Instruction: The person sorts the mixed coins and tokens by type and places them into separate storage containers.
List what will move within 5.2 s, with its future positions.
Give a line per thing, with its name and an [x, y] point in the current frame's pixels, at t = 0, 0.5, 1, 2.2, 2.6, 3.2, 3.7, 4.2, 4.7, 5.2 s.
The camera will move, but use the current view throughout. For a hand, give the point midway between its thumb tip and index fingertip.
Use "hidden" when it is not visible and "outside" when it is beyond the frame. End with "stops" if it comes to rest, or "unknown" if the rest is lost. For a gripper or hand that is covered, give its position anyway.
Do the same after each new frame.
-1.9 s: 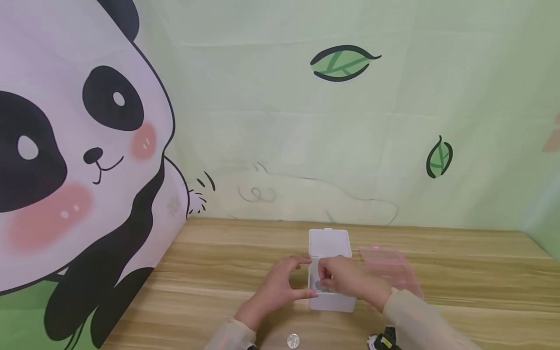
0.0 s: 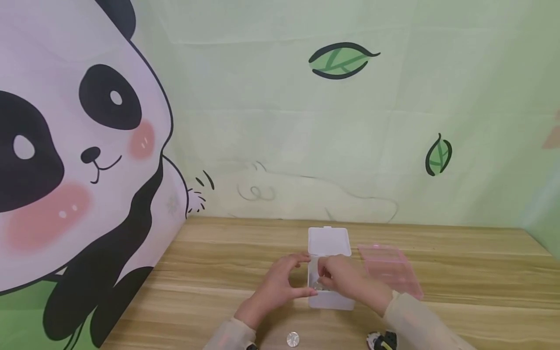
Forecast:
right hand: [315, 271] [315, 272] [310, 283] [296, 321] [289, 324] stops

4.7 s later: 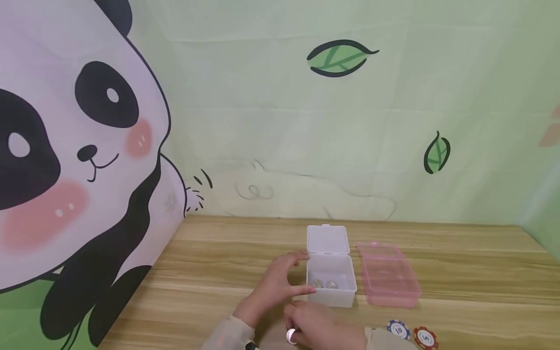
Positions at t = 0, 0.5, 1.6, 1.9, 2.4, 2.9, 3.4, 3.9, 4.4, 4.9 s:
silver coin: [291, 335] [293, 333] [314, 300] [319, 289] [321, 276] [323, 270] [319, 277] stops
right hand: [286, 321] [286, 325] [298, 300] [303, 289] [314, 265] [316, 260] [314, 265] [315, 269] stops

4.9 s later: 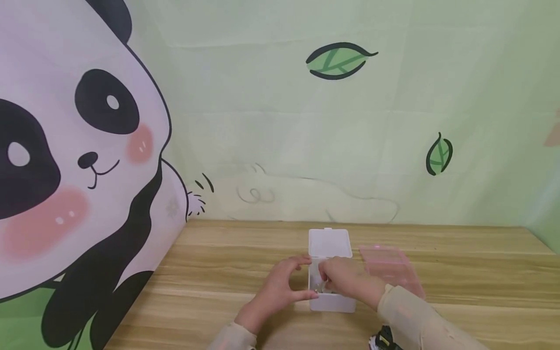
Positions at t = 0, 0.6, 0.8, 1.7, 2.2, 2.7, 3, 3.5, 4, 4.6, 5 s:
left hand: [309, 269] [309, 269] [309, 269] [310, 269] [314, 267] [355, 300] [365, 313] [368, 317] [366, 318] [363, 323] [363, 323]
right hand: [321, 274] [321, 274] [321, 274] [324, 265] [343, 259] [372, 262] [387, 264] [393, 269] stops

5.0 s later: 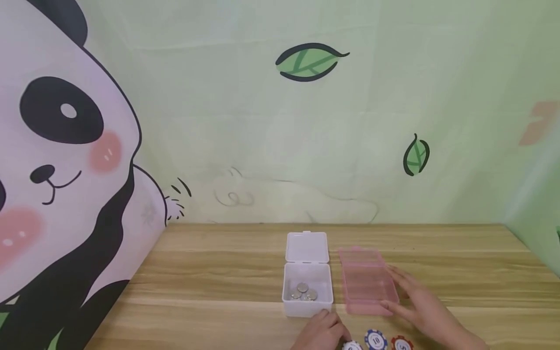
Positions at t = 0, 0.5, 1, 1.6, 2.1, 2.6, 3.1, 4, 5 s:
purple 500 poker chip: [352, 346] [350, 346] [354, 344] [356, 319] [356, 293] [362, 284] [363, 284] [355, 292] [355, 292]
left hand: [339, 327] [336, 326] [342, 330] [345, 308] [344, 284] [348, 277] [350, 276] [355, 282] [359, 336]

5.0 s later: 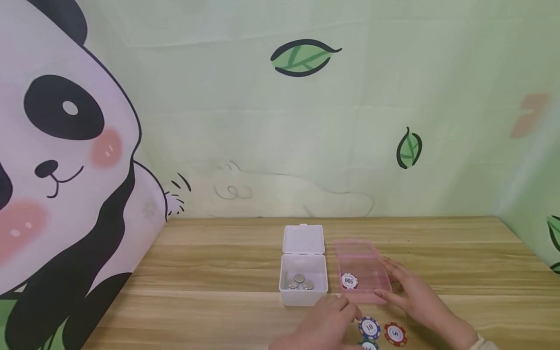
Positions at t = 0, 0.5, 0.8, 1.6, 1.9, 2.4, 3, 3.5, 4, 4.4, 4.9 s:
white 100 poker chip: hidden hidden hidden hidden hidden hidden [357, 334] [356, 297] [356, 281] [358, 275] [361, 275]
left hand: [352, 322] [351, 340] [353, 345] [353, 344] [352, 344] [351, 345] [346, 322] [343, 288] [343, 275] [346, 269] [349, 269]

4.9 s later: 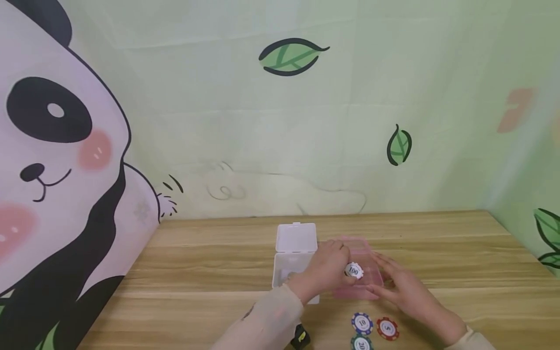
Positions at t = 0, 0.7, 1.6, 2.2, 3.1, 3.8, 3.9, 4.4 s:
left hand: [342, 266] [347, 264] [345, 262] [351, 271] [354, 314] [352, 327] [352, 327] [347, 325]

